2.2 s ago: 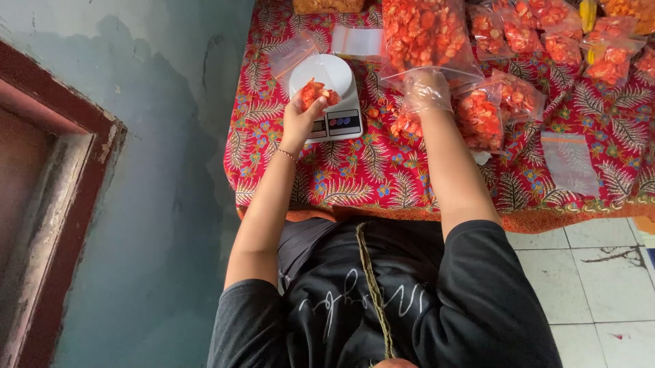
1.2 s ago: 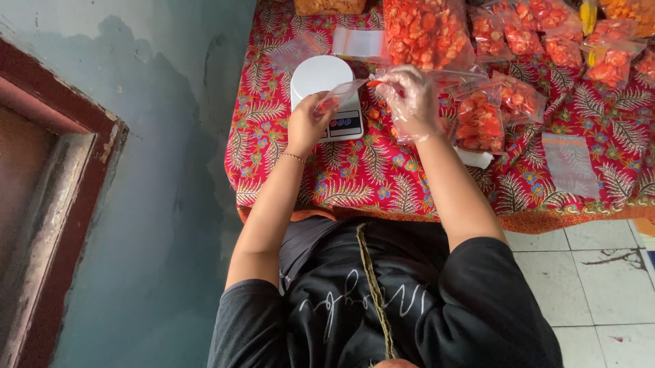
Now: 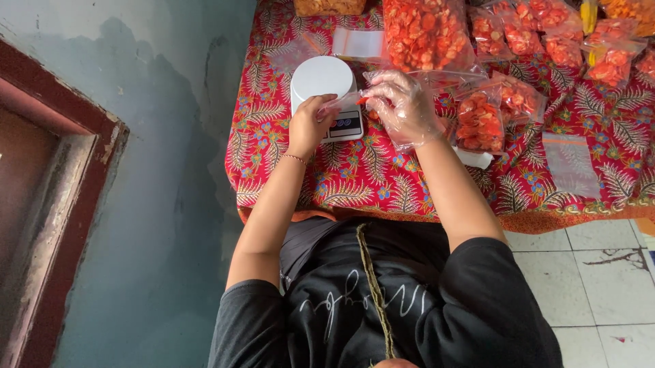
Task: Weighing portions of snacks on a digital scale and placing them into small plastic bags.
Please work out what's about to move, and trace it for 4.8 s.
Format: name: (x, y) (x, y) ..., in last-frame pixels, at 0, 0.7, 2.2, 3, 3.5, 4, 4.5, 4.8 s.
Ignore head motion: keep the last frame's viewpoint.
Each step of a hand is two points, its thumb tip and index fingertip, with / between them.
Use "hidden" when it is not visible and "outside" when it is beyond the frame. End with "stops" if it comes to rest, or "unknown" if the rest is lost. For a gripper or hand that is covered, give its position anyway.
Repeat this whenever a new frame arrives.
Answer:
small zip bag of red snacks: (336, 104) (335, 104) (337, 108) (345, 109) (322, 85) (309, 78) stops
left hand: (336, 111)/(335, 98) (336, 109)/(334, 97) (343, 116)/(341, 102) (350, 128)/(344, 107) (332, 105)/(331, 92) (322, 98)/(322, 89) (311, 91)/(314, 88) (321, 95)/(315, 84)
right hand: (368, 97)/(369, 95) (378, 89)/(381, 86) (356, 105)/(359, 95) (367, 95)/(373, 97) (438, 52)/(424, 53) (442, 52)/(433, 58) (425, 84)/(416, 81) (410, 93)/(403, 84)

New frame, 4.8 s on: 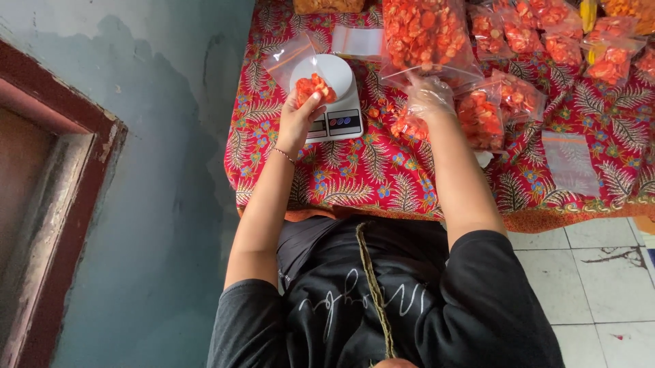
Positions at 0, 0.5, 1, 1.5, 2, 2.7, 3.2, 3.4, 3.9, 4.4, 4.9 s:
small zip bag of red snacks: (303, 74) (303, 75) (306, 76) (308, 77) (309, 77) (311, 79) (318, 86) (322, 88) (333, 94) (338, 100) (338, 101)
pinch of red snack chips: hidden hidden hidden hidden hidden hidden hidden (412, 87) (382, 74) (368, 80) (363, 88)
left hand: (319, 93)/(313, 82) (314, 92)/(313, 86) (318, 95)/(318, 88) (322, 98)/(319, 85) (322, 98)/(320, 87) (324, 98)/(322, 90) (328, 101)/(325, 91) (328, 103)/(325, 91) (336, 108)/(331, 103) (336, 115)/(340, 104) (336, 115)/(338, 105)
right hand: (408, 92)/(401, 83) (412, 87)/(411, 65) (405, 78)/(405, 76) (401, 80)/(406, 80) (413, 68)/(410, 73) (417, 71)/(410, 66) (414, 77)/(409, 72) (410, 82)/(409, 80) (377, 82)/(383, 76) (366, 80)/(374, 78) (362, 82)/(371, 79)

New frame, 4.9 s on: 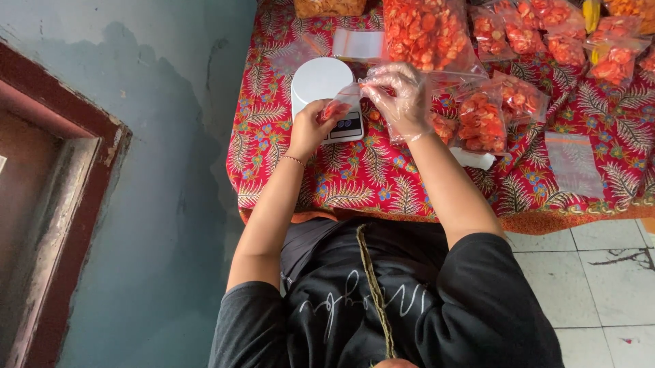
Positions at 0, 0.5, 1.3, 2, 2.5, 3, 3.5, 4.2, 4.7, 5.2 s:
small zip bag of red snacks: (340, 103) (339, 104) (340, 106) (304, 78) (308, 79) (316, 84) (335, 99) (336, 105) (336, 107) (325, 94)
pinch of red snack chips: hidden hidden hidden hidden hidden hidden (387, 81) (368, 87) (359, 94) hidden
left hand: (337, 118)/(339, 107) (338, 117)/(341, 107) (341, 116)/(340, 105) (320, 99)/(312, 83) (325, 101)/(316, 82) (329, 102)/(325, 89) (339, 111)/(331, 99) (335, 113)/(334, 101) (336, 116)/(337, 104) (331, 106)/(330, 96)
right hand: (363, 85)/(372, 81) (363, 86)/(357, 80) (361, 96)/(364, 88) (442, 94)/(423, 67) (414, 83)/(407, 79) (415, 78)/(410, 76) (385, 82)/(387, 70) (373, 90)/(373, 86) (366, 95)/(369, 91) (380, 82)/(379, 79)

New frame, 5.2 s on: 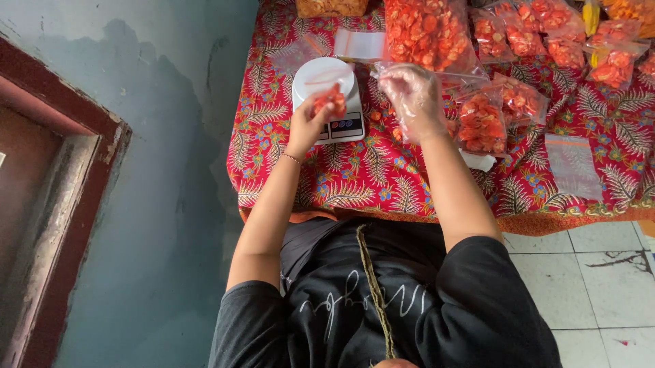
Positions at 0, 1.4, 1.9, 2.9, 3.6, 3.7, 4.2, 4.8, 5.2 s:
small zip bag of red snacks: (326, 93) (308, 81) (311, 81) (311, 82) (326, 93) (327, 94) (332, 98) (336, 104) (336, 106)
pinch of red snack chips: hidden hidden hidden hidden (414, 84) (411, 86) (380, 83) (368, 91) (365, 94)
right hand: (382, 82)/(382, 78) (411, 74)/(418, 59) (416, 75)/(422, 77) (415, 74)/(421, 84) (408, 93)/(409, 91) (405, 93)/(405, 90) (374, 89)/(374, 79) (364, 91)/(367, 83) (362, 93)/(364, 87)

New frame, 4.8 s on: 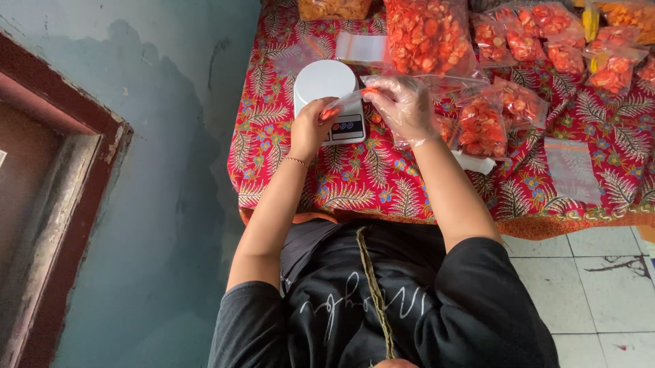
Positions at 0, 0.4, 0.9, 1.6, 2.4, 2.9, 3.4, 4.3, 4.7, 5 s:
small zip bag of red snacks: (337, 106) (336, 107) (337, 107) (339, 105) (307, 70) (295, 47) (311, 62) (247, 64) (242, 73) (243, 71)
left hand: (336, 116)/(335, 101) (336, 117)/(335, 102) (337, 116)/(335, 101) (340, 120)/(336, 104) (310, 79)/(308, 72) (296, 58)/(292, 54) (316, 75)/(314, 65) (250, 77)/(251, 77) (246, 82)/(243, 79) (247, 80)/(245, 78)
right hand: (365, 93)/(368, 86) (363, 95)/(365, 89) (359, 97)/(364, 92) (362, 98)/(365, 94) (359, 107)/(365, 77) (357, 96)/(355, 72) (369, 84)/(357, 75) (363, 107)/(356, 99) (359, 110)/(351, 101) (357, 117)/(349, 116)

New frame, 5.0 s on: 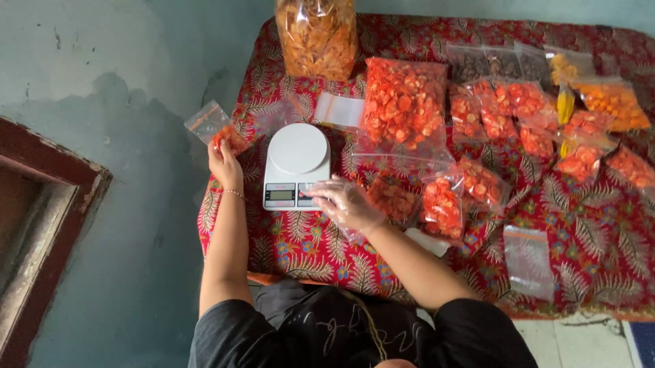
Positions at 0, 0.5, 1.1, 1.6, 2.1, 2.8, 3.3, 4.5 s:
small zip bag of red snacks: (219, 131) (221, 129) (225, 129) (229, 130) (236, 129) (254, 123) (272, 128) (291, 129)
left hand: (223, 140)/(221, 137) (224, 140)/(221, 137) (226, 140)/(229, 137) (229, 140)/(234, 140) (235, 140)/(239, 138) (257, 136)/(255, 125) (277, 140)/(277, 128) (293, 141)/(291, 132)
right hand: (314, 198)/(309, 195) (367, 183)/(374, 187) (407, 150)/(429, 132) (398, 149)/(397, 142) (392, 152)/(385, 131) (382, 148)/(387, 136) (383, 145)/(389, 146) (396, 152)/(398, 154)

